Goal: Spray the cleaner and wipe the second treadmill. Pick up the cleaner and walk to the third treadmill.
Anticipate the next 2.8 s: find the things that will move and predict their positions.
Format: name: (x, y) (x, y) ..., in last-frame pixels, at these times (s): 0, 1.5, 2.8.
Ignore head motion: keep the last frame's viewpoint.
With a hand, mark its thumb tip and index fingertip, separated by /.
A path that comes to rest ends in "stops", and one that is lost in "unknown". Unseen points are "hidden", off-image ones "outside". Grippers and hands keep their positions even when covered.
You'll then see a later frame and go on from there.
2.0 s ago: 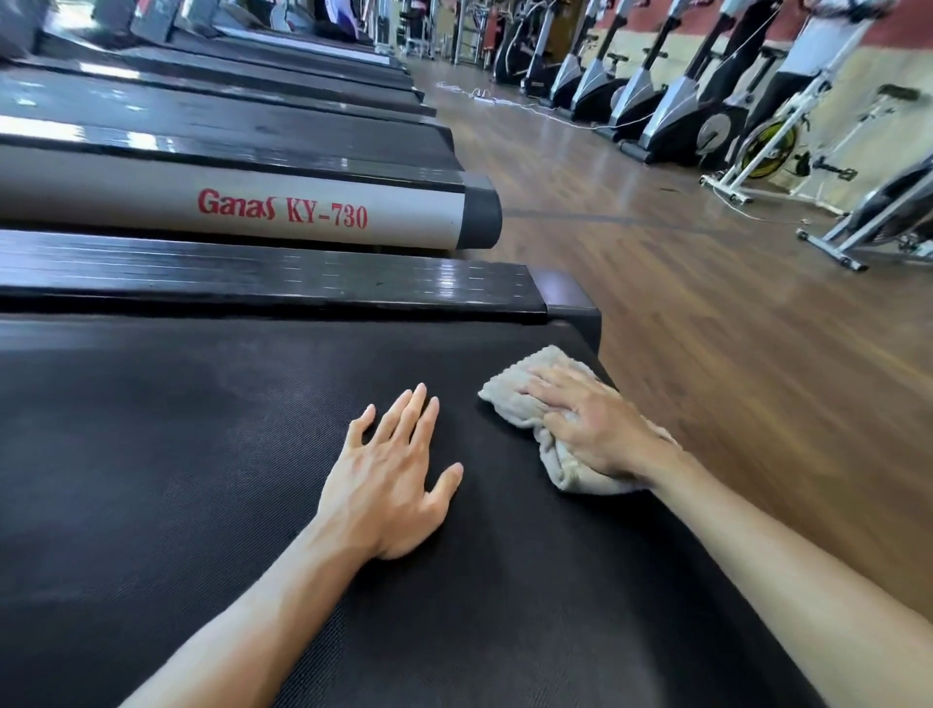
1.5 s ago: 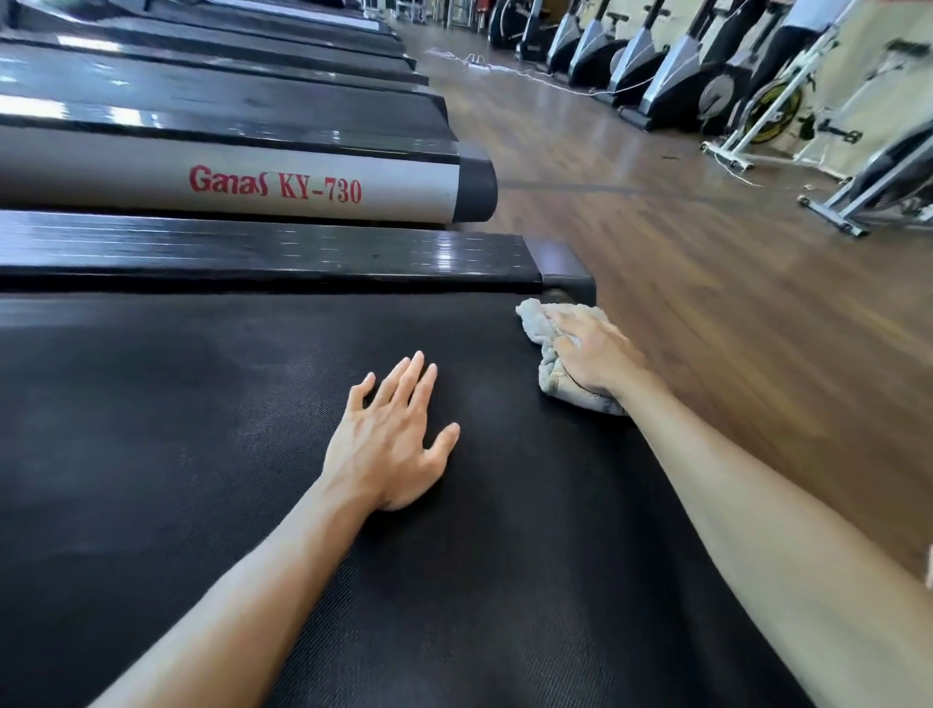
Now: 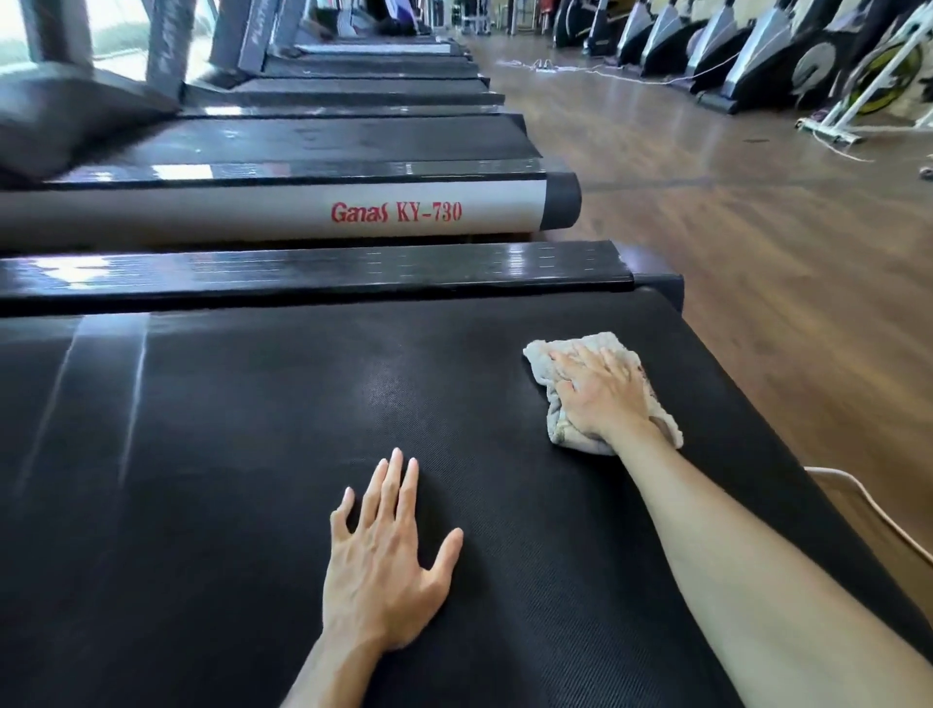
grey-white cleaning cloth: (590, 391) (82, 618) outside
left hand: (453, 527)/(408, 462) outside unknown
right hand: (565, 379)/(554, 354) (47, 633)/(6, 603) outside

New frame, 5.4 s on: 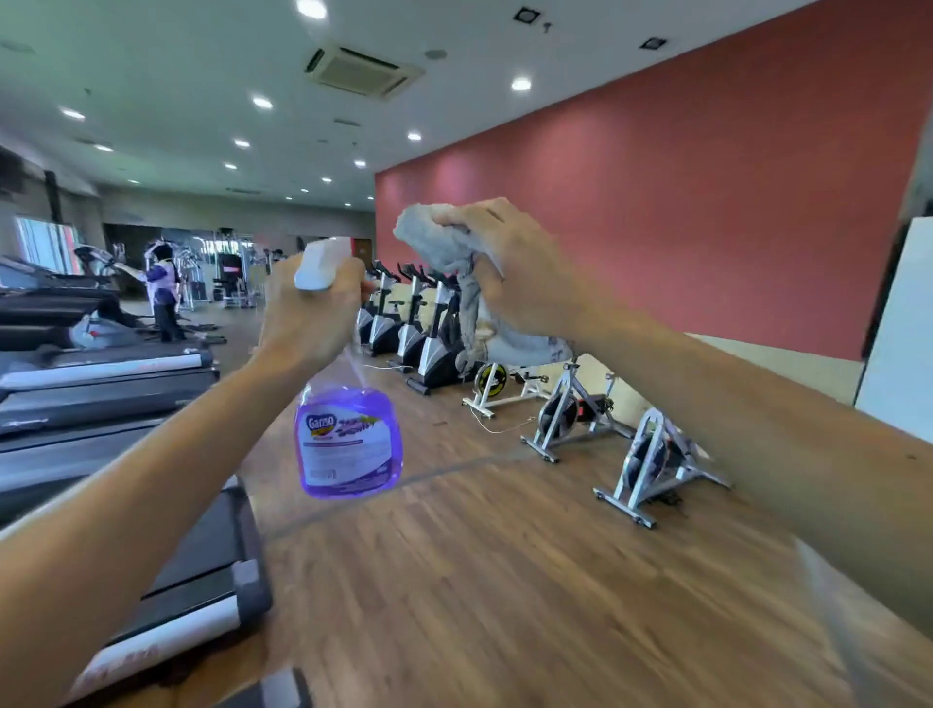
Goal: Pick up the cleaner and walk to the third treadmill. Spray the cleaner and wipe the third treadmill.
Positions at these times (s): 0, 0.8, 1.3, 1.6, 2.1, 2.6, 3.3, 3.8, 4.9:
grey-white cleaning cloth: (472, 289) (565, 408) (500, 378) (475, 368) (405, 363) (309, 376) (202, 387) (129, 430) (146, 490)
purple cleaner spray bottle: (343, 401) (430, 399) (452, 398) (428, 388) (383, 373) (298, 390) (189, 406) (117, 443) (127, 526)
right hand: (490, 261)/(443, 217) (575, 395)/(548, 370) (506, 366)/(487, 350) (477, 357)/(463, 343) (404, 356)/(391, 346) (308, 370)/(294, 362) (198, 388)/(183, 376) (132, 430)/(111, 422) (146, 488)/(129, 487)

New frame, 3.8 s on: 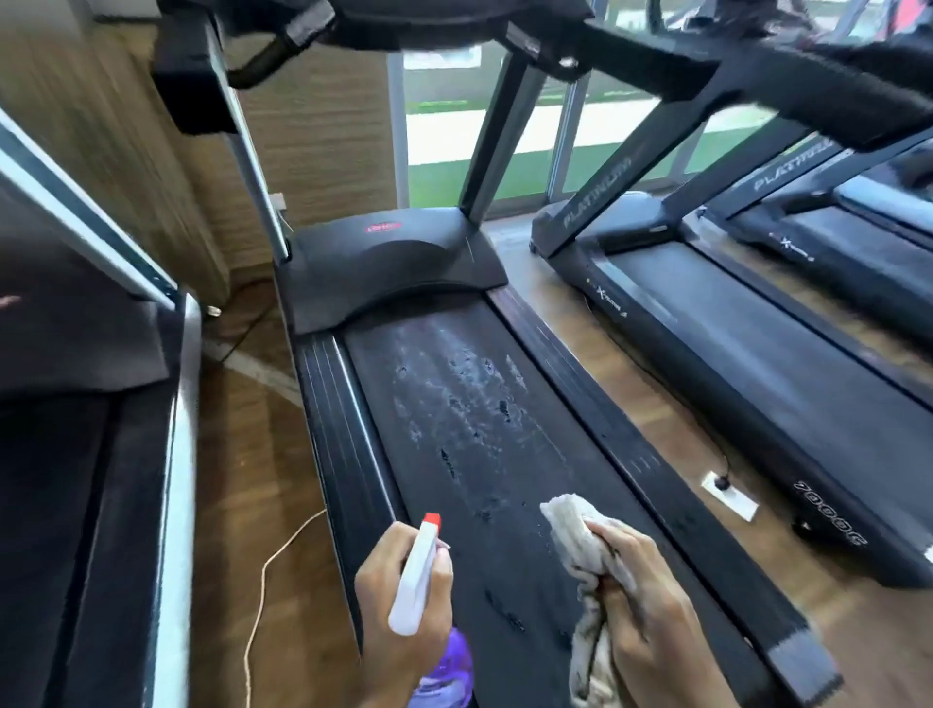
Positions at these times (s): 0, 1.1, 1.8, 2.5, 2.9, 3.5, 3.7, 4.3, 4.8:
grey-white cleaning cloth: (590, 591) (567, 620) outside outside outside (559, 589) (540, 578) (442, 488) (428, 426)
purple cleaner spray bottle: (434, 654) (450, 658) outside outside (461, 680) (418, 539) (405, 536) (359, 466) (346, 407)
left hand: (440, 541)/(445, 558) (476, 584)/(459, 587) (584, 671)/(592, 665) (571, 702)/(558, 700) (489, 608)/(480, 612) (430, 504)/(439, 493) (419, 489)/(429, 479) (368, 420)/(371, 419) (356, 362)/(356, 365)
right hand: (614, 584)/(584, 519) (582, 610)/(566, 573) outside/(683, 671) outside/(690, 693) (634, 695)/(618, 649) (575, 577)/(568, 536) (558, 566)/(547, 524) (459, 480)/(456, 447) (442, 419)/(442, 394)

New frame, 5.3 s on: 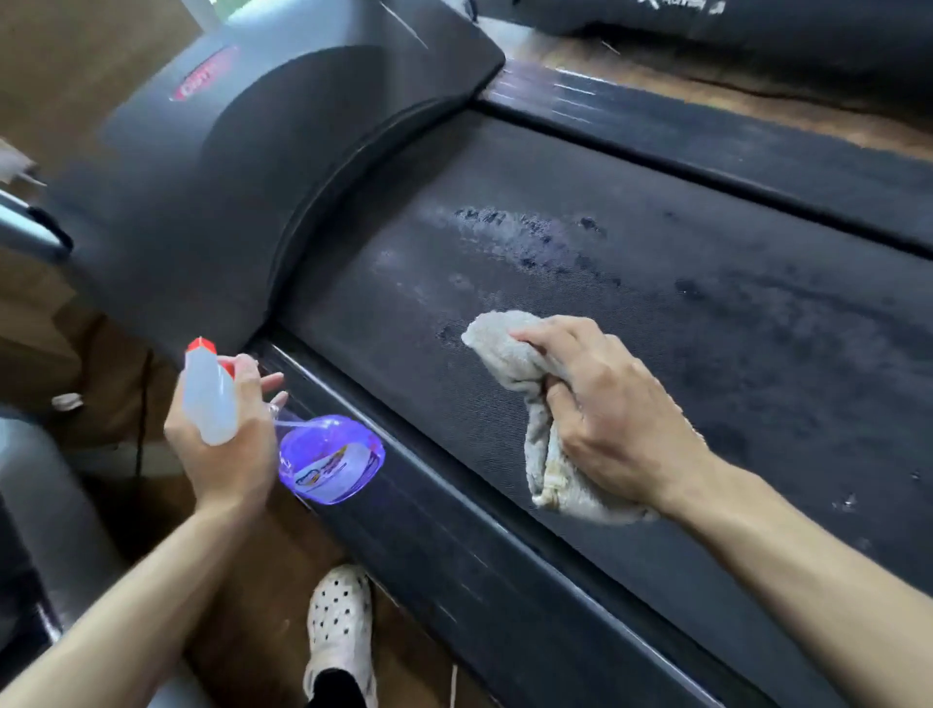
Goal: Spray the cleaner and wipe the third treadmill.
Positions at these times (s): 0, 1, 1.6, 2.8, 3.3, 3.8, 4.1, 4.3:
grey-white cleaning cloth: (545, 416) (360, 340) (375, 295) (447, 315) (419, 343) (430, 335) (415, 347) (409, 356)
purple cleaner spray bottle: (303, 445) (210, 342) stops
left hand: (245, 355)/(242, 364) (185, 286)/(150, 286) (119, 228)/(90, 178) (327, 375)/(327, 329) (308, 389)/(304, 344) (306, 400)/(295, 353) stops
right hand: (560, 386)/(513, 336) (367, 320)/(349, 283) (378, 278)/(360, 244) (423, 318)/(427, 282) (389, 343)/(399, 307) (410, 329)/(407, 301) (391, 341)/(394, 310) (391, 348)/(388, 319)

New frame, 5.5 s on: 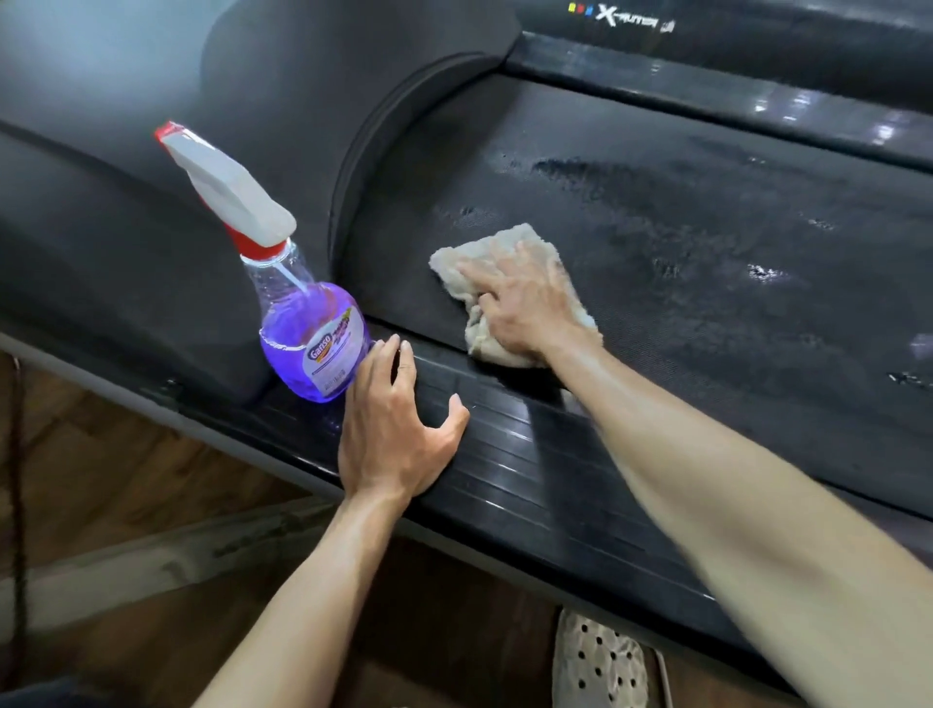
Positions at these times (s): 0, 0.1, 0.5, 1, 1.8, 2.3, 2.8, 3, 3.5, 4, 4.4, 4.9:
grey-white cleaning cloth: (506, 295) (506, 318) (486, 301) (472, 308) (406, 274) (417, 289) (467, 297) (451, 275) (497, 315) (553, 334) (554, 335) (593, 344)
left hand: (454, 397)/(402, 349) (452, 398)/(400, 350) (451, 397)/(401, 349) (444, 391)/(401, 348) (437, 394)/(400, 345) stops
right hand: (484, 296)/(460, 268) (491, 324)/(459, 297) (468, 305)/(438, 285) (462, 317)/(427, 304) (388, 286)/(366, 281) (400, 301)/(370, 304) (456, 301)/(423, 291) (426, 280)/(397, 267) (482, 324)/(449, 314) (542, 340)/(502, 325) (543, 340)/(504, 325) (575, 349)/(542, 329)

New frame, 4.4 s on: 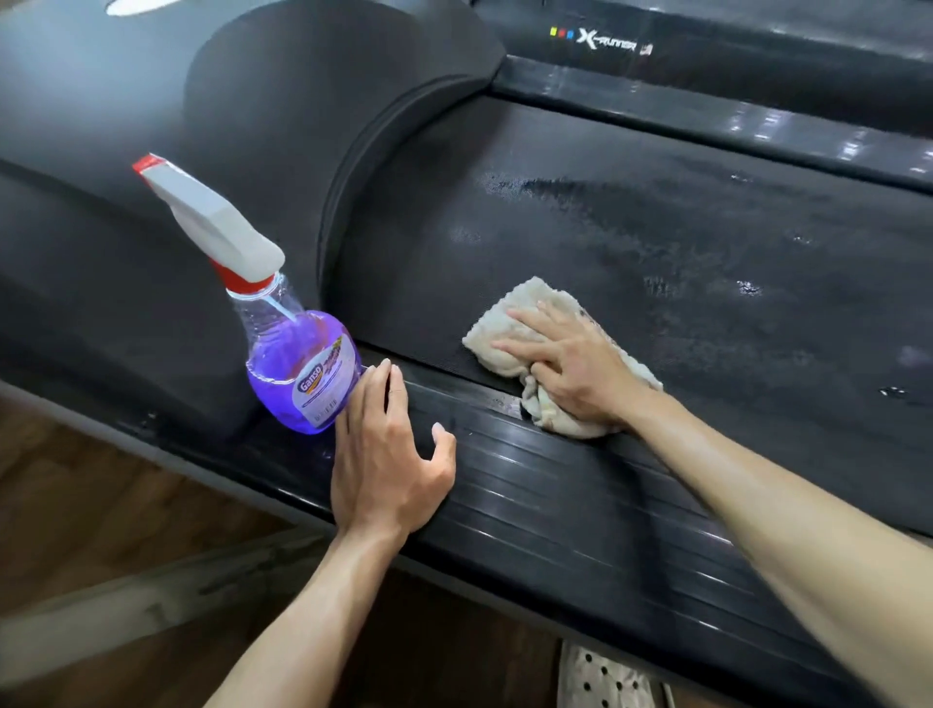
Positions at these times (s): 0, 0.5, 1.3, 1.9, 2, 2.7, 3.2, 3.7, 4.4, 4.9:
grey-white cleaning cloth: (550, 356) (590, 365) (562, 351) (621, 343) (610, 308) (611, 326) (614, 299) (605, 289) (539, 236) (517, 227)
left hand: (435, 427)/(389, 374) (435, 428)/(390, 374) (437, 427)/(391, 374) (454, 409)/(433, 363) (467, 367)/(439, 328) (465, 297)/(425, 256) stops
right hand: (539, 362)/(499, 347) (572, 370)/(537, 350) (543, 353)/(512, 335) (605, 336)/(569, 317) (587, 292)/(562, 277) (596, 325)/(556, 309) (601, 293)/(564, 283) (591, 280)/(561, 273) (516, 226)/(496, 217) (495, 222)/(472, 212)

